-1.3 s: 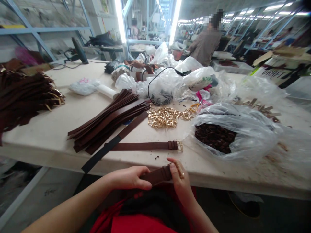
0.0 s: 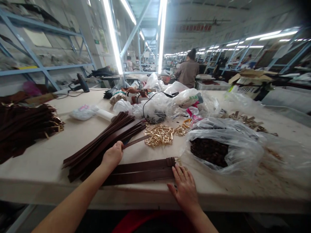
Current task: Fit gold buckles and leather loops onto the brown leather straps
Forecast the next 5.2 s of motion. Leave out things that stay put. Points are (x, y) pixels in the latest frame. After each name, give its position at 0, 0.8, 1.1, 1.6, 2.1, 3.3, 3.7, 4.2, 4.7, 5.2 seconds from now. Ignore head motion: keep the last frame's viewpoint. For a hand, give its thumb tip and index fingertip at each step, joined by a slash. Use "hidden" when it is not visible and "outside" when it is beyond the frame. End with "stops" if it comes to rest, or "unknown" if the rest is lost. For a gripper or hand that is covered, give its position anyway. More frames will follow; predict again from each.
brown leather strap: (121, 148) (141, 204) (144, 203) (149, 192) (145, 191) (144, 191) (146, 194) stops
small brown leather loop: hidden hidden hidden (200, 145) (190, 151) (166, 169) (163, 169) (163, 172) (161, 177) (155, 181)
left hand: (122, 149)/(123, 147) (137, 186)/(143, 192) (158, 196)/(163, 197) (158, 189)/(159, 190) (155, 182)/(154, 183) (159, 179)/(159, 184) (159, 182)/(159, 189) (158, 185)/(158, 191) (161, 185)/(161, 191) (156, 185)/(156, 171)
right hand: (170, 183)/(173, 168) (175, 177)/(178, 184) (166, 180)/(167, 190) (201, 146)/(199, 144) (191, 150)/(191, 149) (169, 168)/(166, 165) (167, 173)/(165, 166) (167, 176)/(164, 167) (165, 173)/(162, 169) (160, 177)/(158, 173)

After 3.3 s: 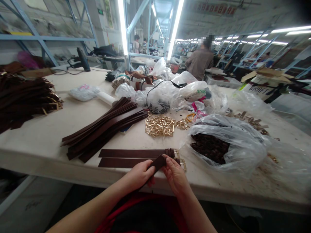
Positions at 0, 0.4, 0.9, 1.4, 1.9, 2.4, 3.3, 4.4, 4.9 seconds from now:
brown leather strap: (142, 177) (144, 180) (144, 181) (145, 182) (144, 181) (131, 172) (126, 177) (147, 179) (145, 181)
small brown leather loop: (164, 159) (162, 158) (162, 161) (159, 165) (153, 169) hidden hidden hidden hidden
gold buckle: hidden hidden hidden hidden hidden (162, 134) (151, 166) (170, 162) (154, 173)
left hand: (157, 167)/(157, 172) (156, 170)/(156, 177) (156, 173)/(155, 178) (159, 173)/(158, 179) (153, 173)/(154, 160) (146, 158)/(144, 163) (149, 163)/(148, 160) (156, 174)/(153, 179) (157, 183)/(157, 181)
right hand: (168, 159)/(165, 155) (165, 162)/(164, 156) (165, 165)/(163, 157) (164, 163)/(161, 158) (159, 165)/(156, 161) (163, 135)/(163, 135) (154, 162)/(155, 164) (172, 161)/(171, 158) (159, 172)/(157, 168)

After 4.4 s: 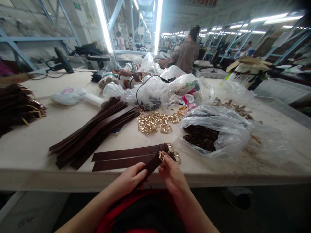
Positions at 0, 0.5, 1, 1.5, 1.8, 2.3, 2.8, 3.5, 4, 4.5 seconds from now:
brown leather strap: (141, 177) (138, 179) (133, 188) (132, 191) (133, 192) (133, 198) (135, 197) (134, 196) (134, 198) (133, 195)
gold buckle: (162, 157) (148, 170) (144, 175) (144, 174) (144, 176) (144, 181) (144, 180) (142, 183) (143, 180) (142, 179)
left hand: (149, 171)/(147, 176) (151, 179)/(151, 177) (149, 175)/(146, 178) (147, 178)/(148, 179) (148, 180)/(148, 184) (149, 185)/(148, 189) (148, 185)/(147, 189) (146, 190)/(147, 190) (147, 184)/(147, 189) (148, 181)/(144, 187)
right hand: (164, 156)/(163, 153) (152, 168)/(151, 165) (152, 170)/(149, 168) (150, 177)/(149, 168) (150, 179)/(151, 170) (150, 182)/(149, 176) (150, 181)/(148, 175) (149, 179)/(148, 176) (149, 182)/(147, 177) (149, 184)/(146, 175)

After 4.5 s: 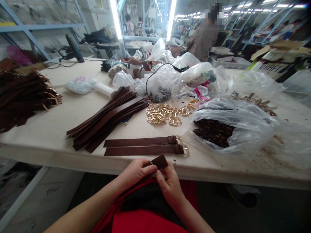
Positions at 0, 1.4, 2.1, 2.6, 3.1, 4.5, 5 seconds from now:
brown leather strap: (143, 179) (145, 174) (137, 170) (146, 166) (147, 166) (145, 177) (145, 177)
gold buckle: (152, 166) (156, 164) (150, 154) (154, 160) (155, 161) (157, 167) (156, 167)
small brown leather loop: hidden hidden (164, 150) (164, 155) (164, 156) (163, 159) (162, 161)
left hand: (157, 168)/(153, 174) (159, 165)/(155, 167) (153, 155)/(150, 157) (157, 164)/(155, 164) (158, 164)/(157, 164) (158, 168)/(157, 170) (157, 168)/(156, 170)
right hand: (159, 171)/(155, 163) (203, 124)/(201, 126) (170, 144)/(165, 147) (165, 152)/(162, 155) (164, 158)/(161, 159) (165, 164)/(164, 157) (165, 169)/(163, 158)

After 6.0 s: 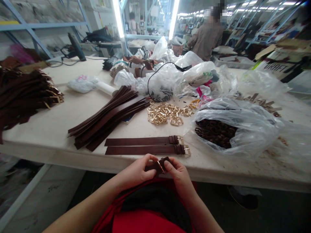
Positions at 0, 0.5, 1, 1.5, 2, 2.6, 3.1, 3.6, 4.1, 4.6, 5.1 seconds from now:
brown leather strap: (148, 173) (148, 172) (149, 176) (149, 181) (148, 185) (148, 184) (147, 188) (147, 187) (147, 169) (149, 145) (145, 144)
small brown leather loop: hidden hidden hidden hidden hidden (156, 173) (155, 179) (158, 179) (166, 165) (171, 142) (170, 141)
gold buckle: (161, 166) (154, 166) (158, 171) (167, 167) (164, 171) (172, 169) (171, 174) (174, 173) (183, 163) (183, 144) (182, 143)
small brown leather loop: (165, 162) (162, 168) (162, 173) (161, 174) (160, 175) (163, 170) (162, 176) (163, 177) (170, 165) (175, 142) (175, 141)
left hand: (157, 171)/(159, 164) (156, 167)/(152, 162) (156, 170)/(153, 163) (158, 175)/(159, 173) (160, 176)/(163, 176) (156, 180)/(158, 178) (154, 184)/(161, 177) (155, 182)/(159, 181) (146, 175)/(145, 172) (147, 139)/(146, 139) (115, 111)/(112, 110)
right hand: (165, 163)/(162, 163) (166, 163)/(161, 163) (162, 168)/(154, 173) (160, 168)/(167, 172) (165, 166)/(155, 166) (160, 170)/(160, 167) (158, 178)/(158, 173) (165, 170)/(160, 170) (173, 159)/(171, 157) (180, 145)/(186, 137) (179, 147)/(184, 138)

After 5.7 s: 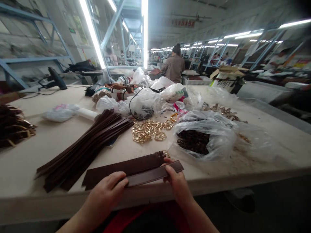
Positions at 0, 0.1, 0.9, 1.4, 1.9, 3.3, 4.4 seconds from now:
brown leather strap: (136, 179) (135, 190) (137, 195) (121, 210) (122, 213) (124, 219) (129, 198)
small brown leather loop: hidden hidden hidden (178, 138) (157, 170) (156, 172) (141, 179)
left hand: (120, 188)/(129, 181) (130, 199)/(138, 183) (147, 187)/(148, 183) (139, 190)/(140, 183) (141, 186)/(143, 181) (143, 191)/(150, 187) (142, 186)/(145, 176)
right hand: (168, 165)/(166, 159) (161, 171)/(160, 165) (178, 141)/(179, 142) (178, 140)/(181, 140) (155, 170)/(161, 174) (157, 170)/(157, 171) (142, 178)/(140, 178)

